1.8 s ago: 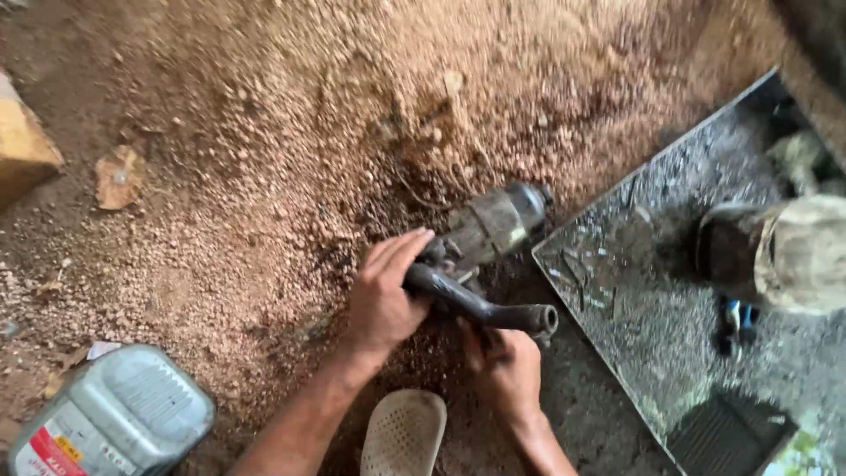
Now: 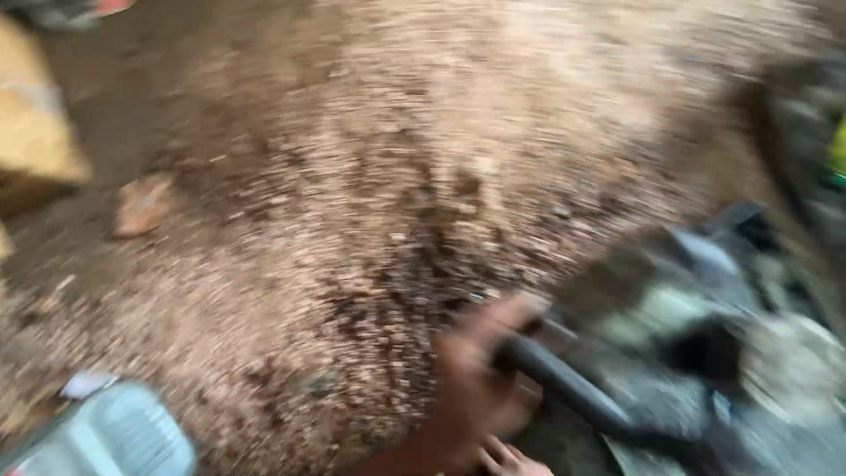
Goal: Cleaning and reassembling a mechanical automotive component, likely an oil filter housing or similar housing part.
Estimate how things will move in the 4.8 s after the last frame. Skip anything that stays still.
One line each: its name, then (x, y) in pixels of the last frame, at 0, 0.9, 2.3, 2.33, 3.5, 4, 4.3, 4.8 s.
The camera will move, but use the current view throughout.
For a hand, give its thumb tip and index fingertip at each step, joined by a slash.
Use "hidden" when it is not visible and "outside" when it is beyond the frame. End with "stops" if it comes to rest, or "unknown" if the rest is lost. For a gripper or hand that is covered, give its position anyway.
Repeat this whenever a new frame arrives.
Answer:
oil filter housing with black hose: (621, 324) (610, 359) (626, 370) (627, 371) (631, 357) (624, 355) stops
left hand: (545, 358)/(536, 309) (543, 391)/(577, 348) (619, 395)/(623, 387) (617, 391)/(623, 384) (579, 340)/(599, 330) (577, 348)/(593, 339) stops
right hand: (505, 452)/(490, 424) (634, 464)/(634, 436) (616, 415)/(618, 393) (611, 408)/(613, 386) (587, 390)/(585, 366) (595, 394)/(595, 367) (581, 392)/(585, 361) (589, 399)/(587, 363)

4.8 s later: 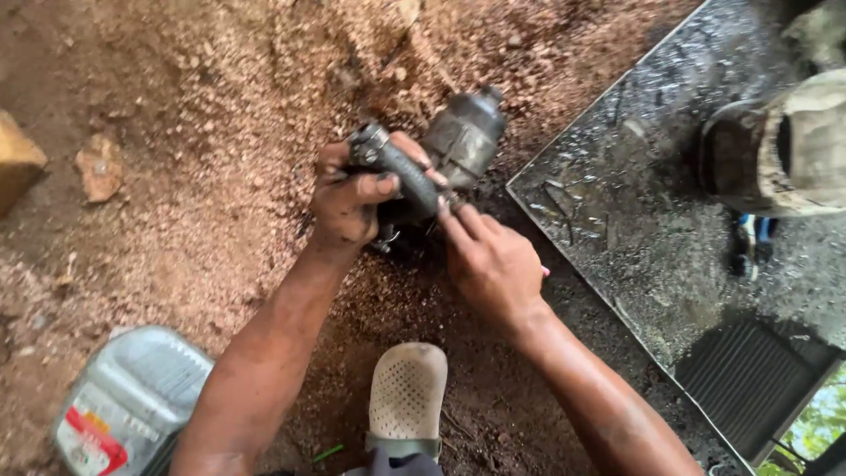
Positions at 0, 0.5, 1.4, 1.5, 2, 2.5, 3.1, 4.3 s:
oil filter housing with black hose: (440, 168) (442, 168) (450, 162) (452, 161) (447, 161) (448, 163) (434, 162) (410, 175)
pink-handled scraping tool: (543, 271) (544, 263) (534, 270) (535, 269) (538, 264) (550, 258) (564, 277) (530, 212)
left hand: (395, 182)/(409, 165) (394, 183)/(402, 170) (378, 170)/(396, 154) (379, 170)/(396, 154) (385, 173)/(396, 156) (389, 179)/(401, 164) (389, 181)/(401, 163) (376, 177)/(393, 161)
right hand: (464, 235)/(449, 200) (453, 230)/(442, 195) (437, 226)/(428, 202) (432, 238)/(421, 219) (434, 232)/(428, 219) (443, 230)/(433, 208) (448, 233)/(446, 223) (454, 230)/(423, 219)

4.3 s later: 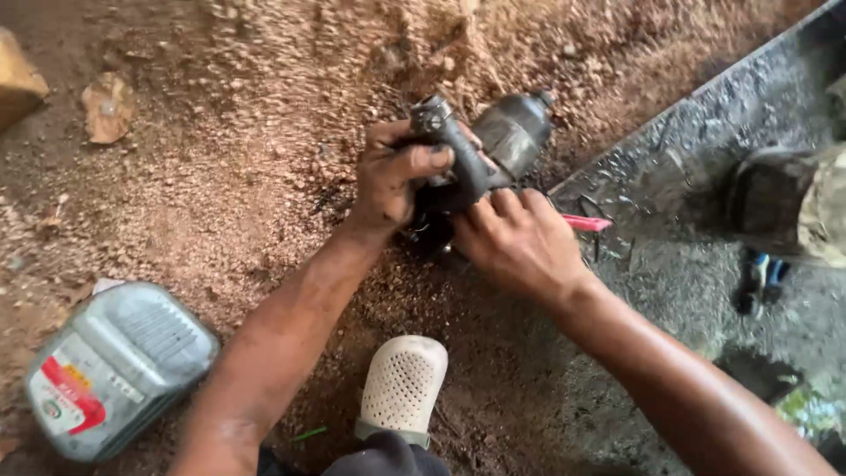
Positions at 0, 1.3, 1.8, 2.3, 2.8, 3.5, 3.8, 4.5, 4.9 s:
pink-handled scraping tool: (576, 222) (609, 206) (592, 220) (607, 306) (569, 320) (555, 324) (548, 325) (549, 316) (569, 270)
left hand: (444, 161)/(462, 148) (490, 173)/(502, 169) (476, 159)/(500, 149) (479, 162)/(502, 155) (481, 163)/(501, 154) (481, 164)/(503, 157) (486, 167)/(503, 159) (481, 170)/(498, 156) (475, 169)/(494, 153)
right hand: (493, 228)/(464, 212) (519, 227)/(483, 220) (507, 224)/(476, 214) (499, 253)/(511, 253) (476, 266)/(489, 272) (467, 234)/(469, 253) (465, 237)/(481, 258) (467, 229)/(480, 246) (465, 239)/(465, 255)

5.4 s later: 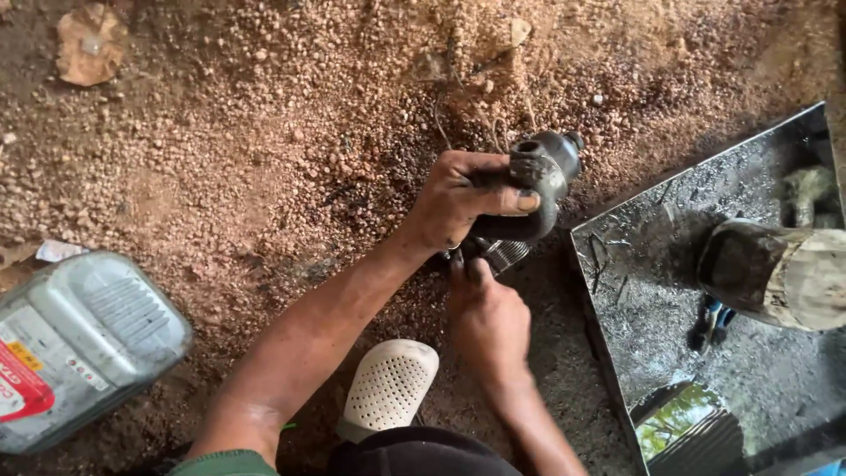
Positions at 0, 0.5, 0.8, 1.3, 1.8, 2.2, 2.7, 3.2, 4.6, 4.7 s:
pink-handled scraping tool: (592, 263) (614, 219) (605, 187) (602, 181) (597, 194) (605, 254) (588, 202) (620, 283) (616, 183) (639, 173)
right hand: (468, 271)/(472, 286) (554, 239)/(547, 243) (544, 224)/(530, 222) (539, 226)/(521, 219) (537, 237)/(513, 229) (526, 255)/(516, 247) (530, 231)/(512, 229) (533, 266)/(507, 236) (551, 210)/(541, 212) (558, 216)/(550, 226)

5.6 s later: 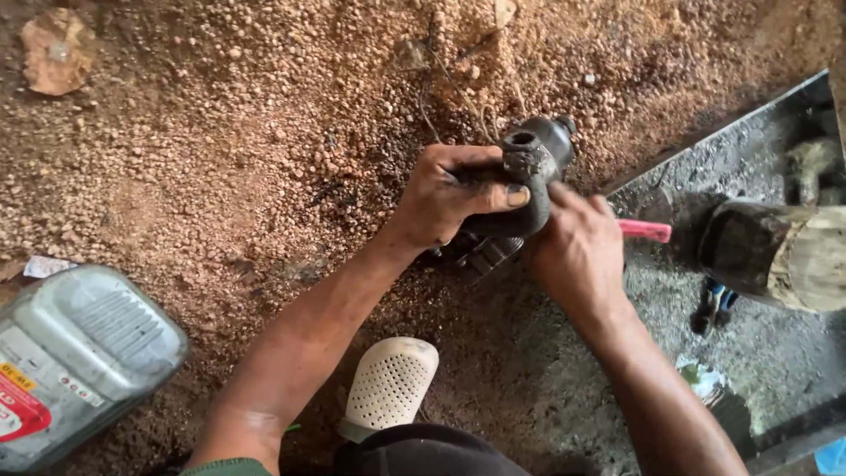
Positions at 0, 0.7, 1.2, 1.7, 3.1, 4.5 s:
oil filter housing with black hose: (509, 201) (507, 203) (508, 195) (510, 196) (456, 216) (486, 188)
pink-handled scraping tool: (632, 229) (601, 201) (581, 259) (584, 317) hidden (483, 254)
left hand: (512, 205)/(519, 190) (510, 203)/(520, 192) (509, 204)/(518, 190) (511, 205)/(519, 190) (481, 307)/(430, 145) (524, 168)/(473, 84)
right hand: (547, 217)/(539, 210) (528, 226)/(510, 227) (500, 259)/(493, 265) (507, 254)/(493, 238) (486, 321)/(485, 303) (492, 277)/(489, 262)

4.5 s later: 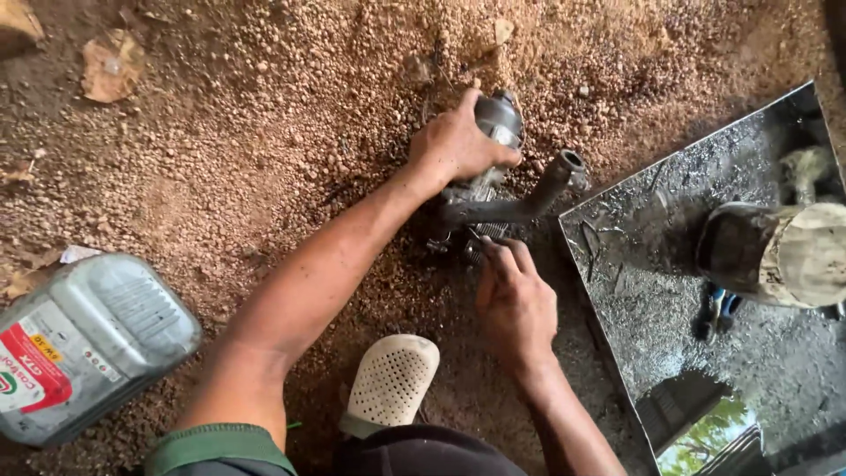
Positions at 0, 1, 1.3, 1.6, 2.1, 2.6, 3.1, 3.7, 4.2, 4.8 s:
pink-handled scraping tool: (478, 238) (470, 248) (468, 251) (460, 269) (455, 268) (450, 267) hidden hidden (449, 268) (504, 235)
right hand: (488, 259)/(485, 245) (462, 258)/(461, 253) (470, 261)/(475, 261) (460, 283)/(467, 279) (451, 275)/(455, 276) (449, 275)/(445, 282) (434, 269)/(430, 276) (450, 275)/(449, 285) (452, 277)/(450, 294) (511, 251)/(510, 238)

